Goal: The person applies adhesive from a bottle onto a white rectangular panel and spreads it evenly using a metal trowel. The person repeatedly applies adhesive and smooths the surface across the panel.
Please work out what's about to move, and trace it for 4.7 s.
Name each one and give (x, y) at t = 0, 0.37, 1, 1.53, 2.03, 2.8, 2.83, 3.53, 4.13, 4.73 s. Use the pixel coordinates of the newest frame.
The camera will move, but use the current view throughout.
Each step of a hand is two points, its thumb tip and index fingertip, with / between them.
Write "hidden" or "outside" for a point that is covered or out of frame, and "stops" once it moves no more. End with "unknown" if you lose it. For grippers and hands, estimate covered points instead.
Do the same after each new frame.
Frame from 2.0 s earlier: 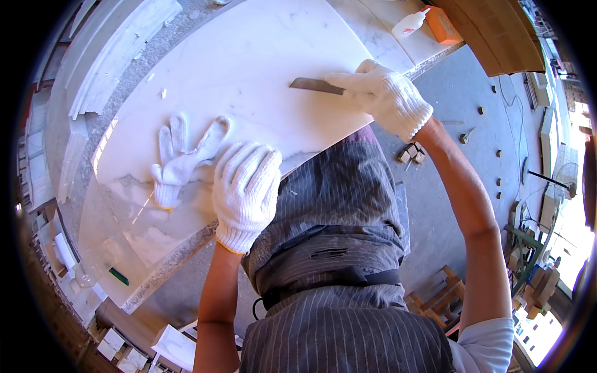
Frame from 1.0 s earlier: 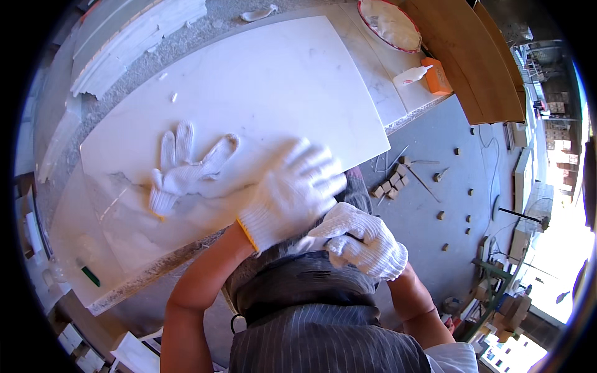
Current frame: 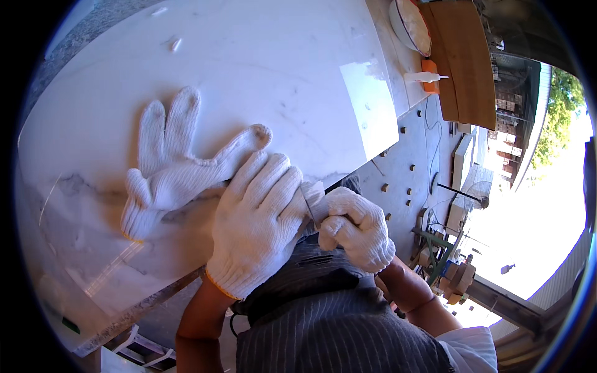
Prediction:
flat metal scraper blade: (315, 200) (380, 122) (358, 108) (344, 108) (336, 128) (351, 90) (350, 91) (340, 90) (332, 93) (330, 112)
left hand: (299, 211)/(302, 190) (302, 210)/(309, 187) (298, 204)/(307, 183) (293, 199)/(304, 181) (295, 204)/(303, 184) (301, 207)/(309, 187) (300, 207)/(308, 187) (295, 197)/(303, 182) (285, 194)/(297, 179) (279, 187)/(289, 174)
right hand: (325, 215)/(317, 207) (383, 153)/(387, 139) (378, 130)/(371, 114) (370, 127)/(362, 110) (362, 151)/(354, 130) (376, 106)/(367, 91) (375, 106)/(366, 91) (368, 102)/(357, 87) (360, 104)/(349, 86) (356, 121)/(345, 104)

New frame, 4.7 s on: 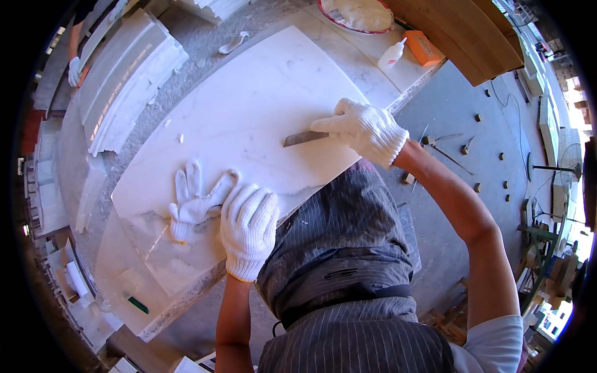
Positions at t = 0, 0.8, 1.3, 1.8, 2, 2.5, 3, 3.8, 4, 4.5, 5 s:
flat metal scraper blade: (306, 137) (309, 127) (347, 221) (352, 241) (338, 234) (350, 158) (310, 114) (345, 187) (368, 228) (366, 194) (399, 193)
left hand: (273, 207)/(272, 196) (272, 206)/(271, 195) (313, 188)/(313, 169) (341, 158)/(335, 127) (338, 147)/(334, 118) (298, 189)/(296, 170) (298, 191)/(297, 171) (298, 189)/(297, 172) (342, 206)/(344, 187) (351, 129)/(353, 101) (388, 66)/(379, 53)
right hand: (337, 135)/(318, 125) (338, 131)/(318, 118) (367, 226)/(352, 220) (358, 240)/(349, 237) (352, 240)/(342, 233) (379, 175)/(369, 159) (338, 113)/(325, 107) (372, 191)/(356, 179) (374, 219)/(363, 218) (386, 200)/(368, 182) (415, 184)/(398, 177)

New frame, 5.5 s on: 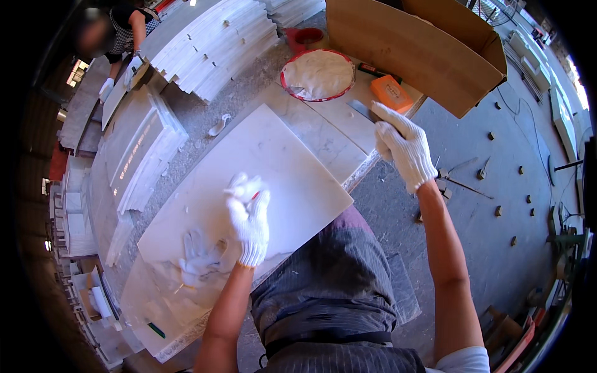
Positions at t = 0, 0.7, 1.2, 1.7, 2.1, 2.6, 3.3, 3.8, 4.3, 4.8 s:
flat metal scraper blade: (365, 111) (331, 92) (335, 93) (339, 178) (327, 228) (322, 210) (333, 224) (314, 236) (307, 204) (298, 195)
small white glue bottle: (246, 191) (236, 220) (237, 221) (231, 218) (234, 220) (237, 223) stops
left hand: (263, 192)/(243, 178) (253, 223)/(228, 209) (256, 223)/(237, 211) (246, 219)/(227, 207) (251, 219)/(226, 207) (255, 224)/(231, 209) (256, 225)/(234, 211) (255, 224)/(236, 210) (255, 224)/(231, 211) (253, 224)/(230, 210)
right hand: (382, 126)/(376, 111) (342, 95)/(336, 89) (348, 98)/(342, 90) (356, 188)/(352, 173) (340, 239)/(337, 222) (336, 222)/(333, 207) (335, 244)/(326, 239) (328, 252)/(322, 228) (325, 219)/(318, 201) (319, 211)/(307, 192)

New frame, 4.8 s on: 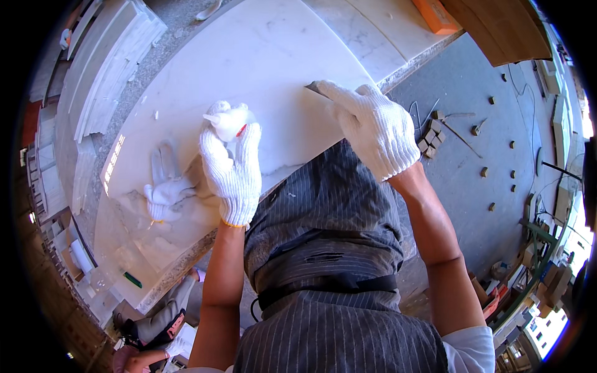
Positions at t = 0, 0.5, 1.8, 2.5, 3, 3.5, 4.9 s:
flat metal scraper blade: (316, 90) (317, 85) (327, 86) (349, 131) (339, 157) (339, 160) (332, 162)
small white glue bottle: (229, 123) (232, 120) (245, 120) (261, 100) (272, 92) hidden (283, 91)
left hand: (247, 127)/(216, 109) (253, 125)/(224, 105) (258, 126)/(240, 107) (258, 108)/(248, 82) (258, 94)/(263, 66) (258, 93)/(267, 67) (262, 94)/(274, 70)
right hand: (343, 114)/(331, 87) (352, 117)/(334, 86) (354, 106)/(341, 84) (368, 158)/(360, 132) (355, 186)/(349, 157) (356, 190)/(352, 160) (350, 191)/(344, 161)

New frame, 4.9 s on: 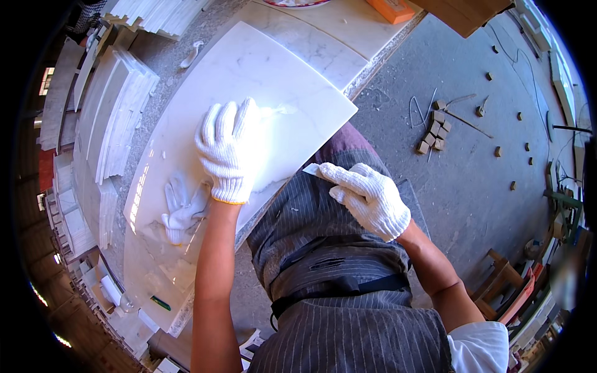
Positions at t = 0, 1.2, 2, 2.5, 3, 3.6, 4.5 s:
flat metal scraper blade: (313, 171) outside outside (343, 91) (326, 119) (328, 129) (319, 124)
small white glue bottle: (262, 117) (226, 120) (222, 119) (216, 116) (228, 127) (232, 128) (233, 126)
left hand: (246, 123)/(249, 101) (230, 128)/(213, 113) (228, 127)/(209, 114) (231, 118)/(202, 105) (243, 128)/(214, 117) stops
right hand: (336, 195)/(323, 168) (329, 3)/outside (327, 3)/outside (357, 101)/(351, 80) (341, 135)/(336, 114) (340, 143)/(339, 122) (342, 144)/(332, 125)

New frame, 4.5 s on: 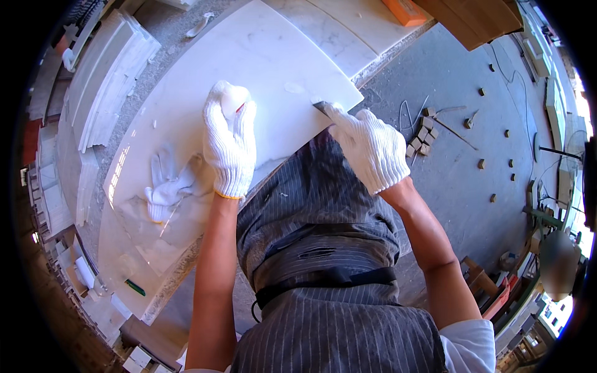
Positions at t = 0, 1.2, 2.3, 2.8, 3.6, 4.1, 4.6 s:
flat metal scraper blade: (323, 108) (317, 100) (347, 141) (347, 143) (345, 143) (347, 145) (349, 139)
small white glue bottle: (234, 101) (257, 100) (281, 105) (284, 104) (286, 105) (279, 109) (255, 109)
left hand: (249, 105)/(220, 87) (256, 110)/(248, 84) (261, 109)/(275, 85) (262, 108)/(275, 86) (265, 110)/(277, 88) (271, 109)/(277, 90) (263, 114)/(245, 94)
right hand: (344, 131)/(336, 111) (339, 126)/(331, 105) (361, 167)/(356, 143) (362, 168)/(356, 145) (360, 169)/(356, 146) (362, 167)/(361, 143) (364, 159)/(361, 135)

